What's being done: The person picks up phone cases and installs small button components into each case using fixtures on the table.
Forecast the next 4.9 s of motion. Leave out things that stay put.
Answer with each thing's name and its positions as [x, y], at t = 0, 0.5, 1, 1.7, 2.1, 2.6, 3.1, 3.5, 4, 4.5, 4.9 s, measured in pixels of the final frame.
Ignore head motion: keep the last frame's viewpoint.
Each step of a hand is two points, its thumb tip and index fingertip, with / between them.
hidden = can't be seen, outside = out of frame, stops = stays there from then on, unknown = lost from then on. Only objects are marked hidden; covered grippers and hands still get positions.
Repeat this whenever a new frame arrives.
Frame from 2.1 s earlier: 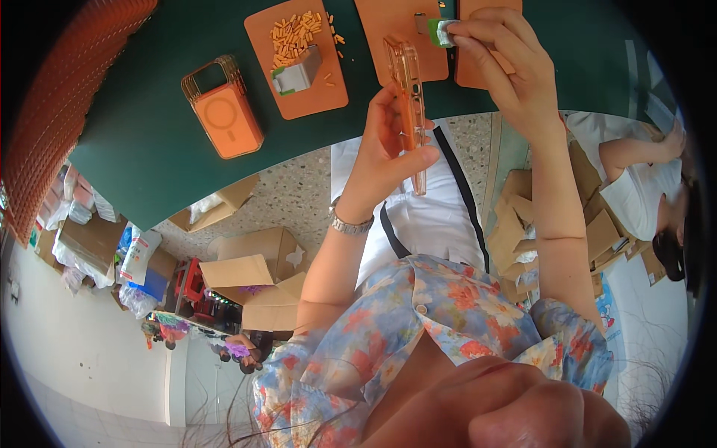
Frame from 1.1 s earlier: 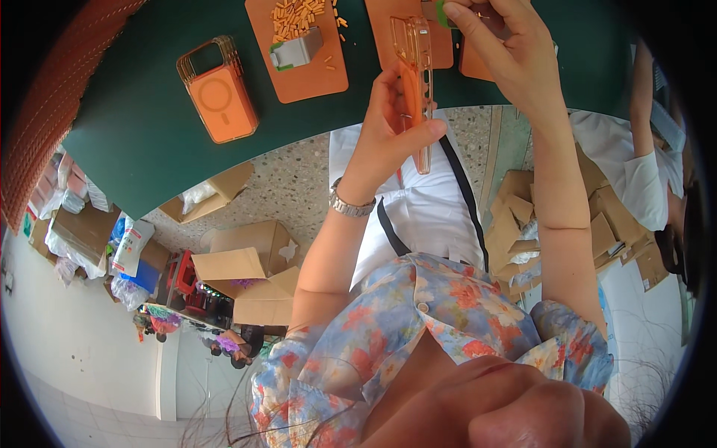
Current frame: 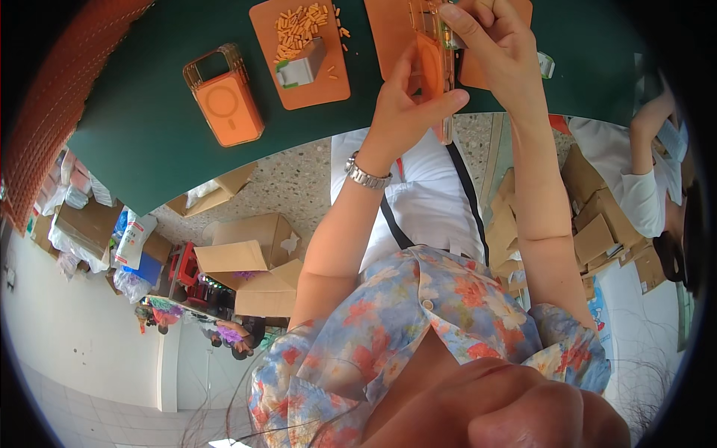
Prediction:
orange phone case with clear rim: [437, 67] [448, 49] [456, 46] [443, 106] [378, 148] [340, 136] [318, 119] [322, 113] [336, 80] [334, 75] [264, 94]
left hand: [458, 97]/[431, 48] [476, 71]/[454, 35] [478, 63]/[464, 35] [466, 159]/[420, 74] [403, 183]/[370, 122] [357, 159]/[331, 116] [339, 144]/[312, 100] [336, 135]/[312, 93] [364, 96]/[330, 51] [359, 94]/[339, 55] [273, 110]/[287, 73]
right hand: [447, 11]/[487, 27] outside/[482, 6] outside [475, 92]/[461, 85] [395, 115]/[391, 122] [368, 40]/[383, 40] [319, 33]/[330, 24] [320, 42]/[338, 35] [331, 18]/[342, 23] [329, 22]/[364, 24] outside

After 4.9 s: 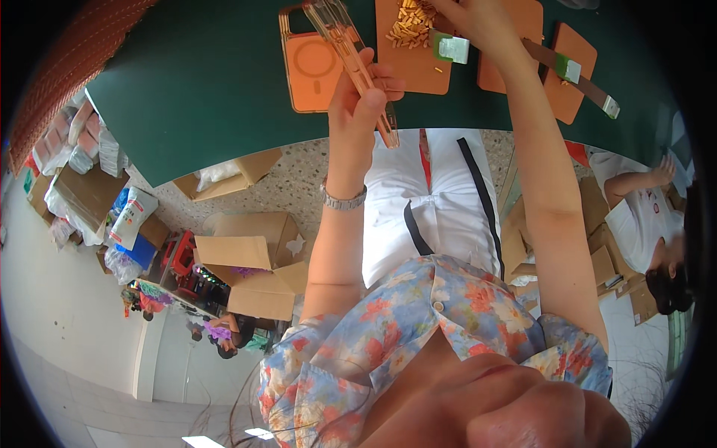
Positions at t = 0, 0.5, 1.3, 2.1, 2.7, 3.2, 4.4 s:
orange phone case with clear rim: [356, 67] [372, 70] [428, 75] [435, 64] [309, 54] [304, 49] [315, 57]
left hand: [373, 83]/[376, 55] [385, 89]/[383, 61] [450, 100]/[427, 63] [455, 82]/[445, 65] [346, 71]/[264, 64] [337, 68]/[245, 68] unknown
right hand: outside outside [458, 45]/[461, 38] [451, 16]/[488, 33] [444, 76]/[450, 64] [426, 76]/[432, 71] [465, 74]/[449, 66]

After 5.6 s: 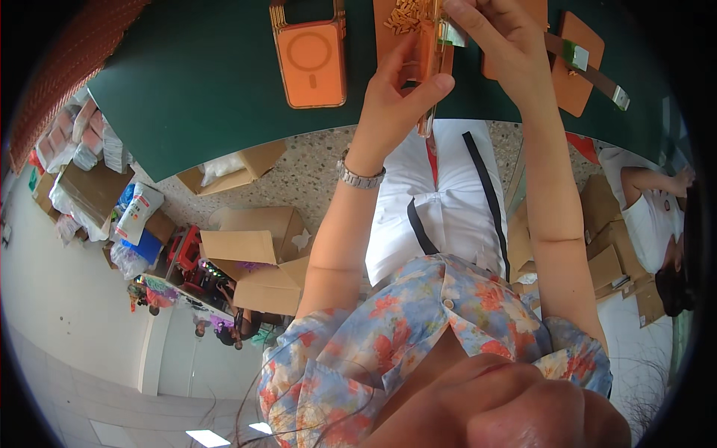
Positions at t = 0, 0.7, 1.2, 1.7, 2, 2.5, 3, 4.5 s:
orange phone case with clear rim: [430, 62] [430, 65] [391, 53] [394, 51] [411, 58] [426, 60] [431, 56] [462, 130]
left hand: [448, 87]/[418, 42] [450, 104]/[421, 54] [419, 86]/[408, 51] [409, 81]/[397, 47] [414, 87]/[405, 55] [444, 93]/[415, 48] [452, 80]/[426, 47] [461, 204]/[440, 106]
right hand: [449, 4]/[458, 11] [450, 20]/[473, 27] outside outside [451, 29]/[459, 29] [449, 33]/[453, 28] [443, 10]/[467, 16] [563, 92]/[565, 82]

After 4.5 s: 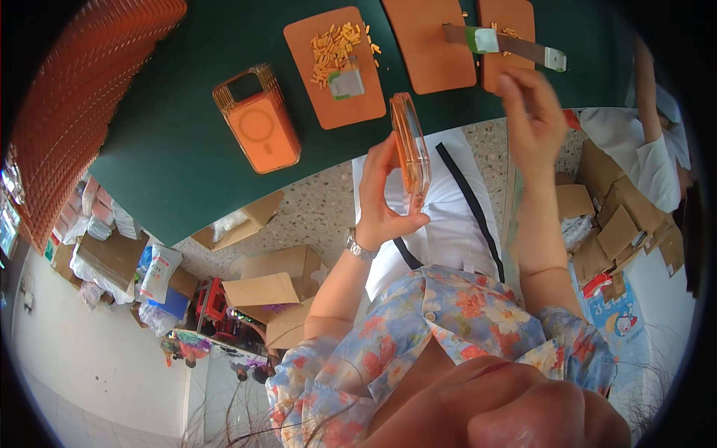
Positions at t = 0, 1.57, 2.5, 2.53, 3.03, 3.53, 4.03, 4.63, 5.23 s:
orange phone case with clear rim: [411, 151] [427, 88] [430, 84] [430, 85] [421, 93] [428, 94] [457, 85] [458, 79] [439, 90]
left hand: [426, 221]/[388, 134] [464, 153]/[420, 86] [464, 153]/[415, 82] [464, 153]/[416, 82] [462, 154]/[414, 84] [462, 147]/[419, 85] [468, 115]/[445, 87] [471, 105]/[450, 84] [460, 119]/[425, 84]
right hand: [497, 78]/[497, 66] [481, 50]/[474, 37] [490, 50]/[480, 34] [492, 49]/[482, 33] [488, 34]/[490, 36] [473, 43]/[476, 35] [461, 18]/[465, 18] [442, 11]/[433, 15] [487, 13]/[454, 9]

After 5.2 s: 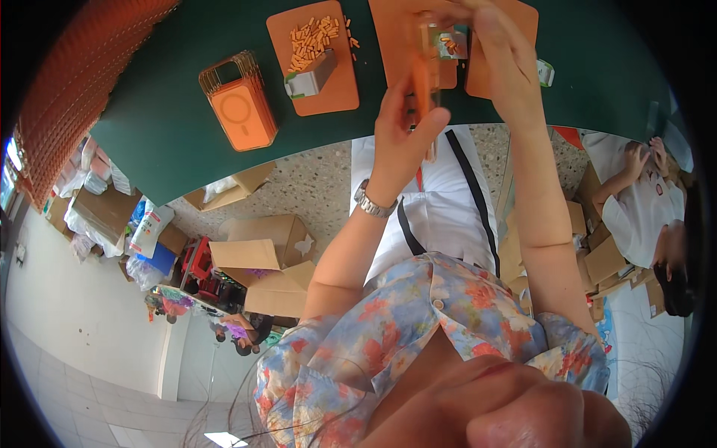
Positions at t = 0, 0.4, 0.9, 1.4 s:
orange phone case with clear rim: [427, 85] [479, 173] [481, 148] [470, 143]
left hand: [443, 116]/[415, 77] [416, 200]/[488, 165] [480, 194]/[458, 128] [474, 185]/[453, 125]
right hand: [479, 14]/[448, 6] [556, 148]/[481, 65] [513, 99]/[495, 86] [504, 25]/[511, 3]

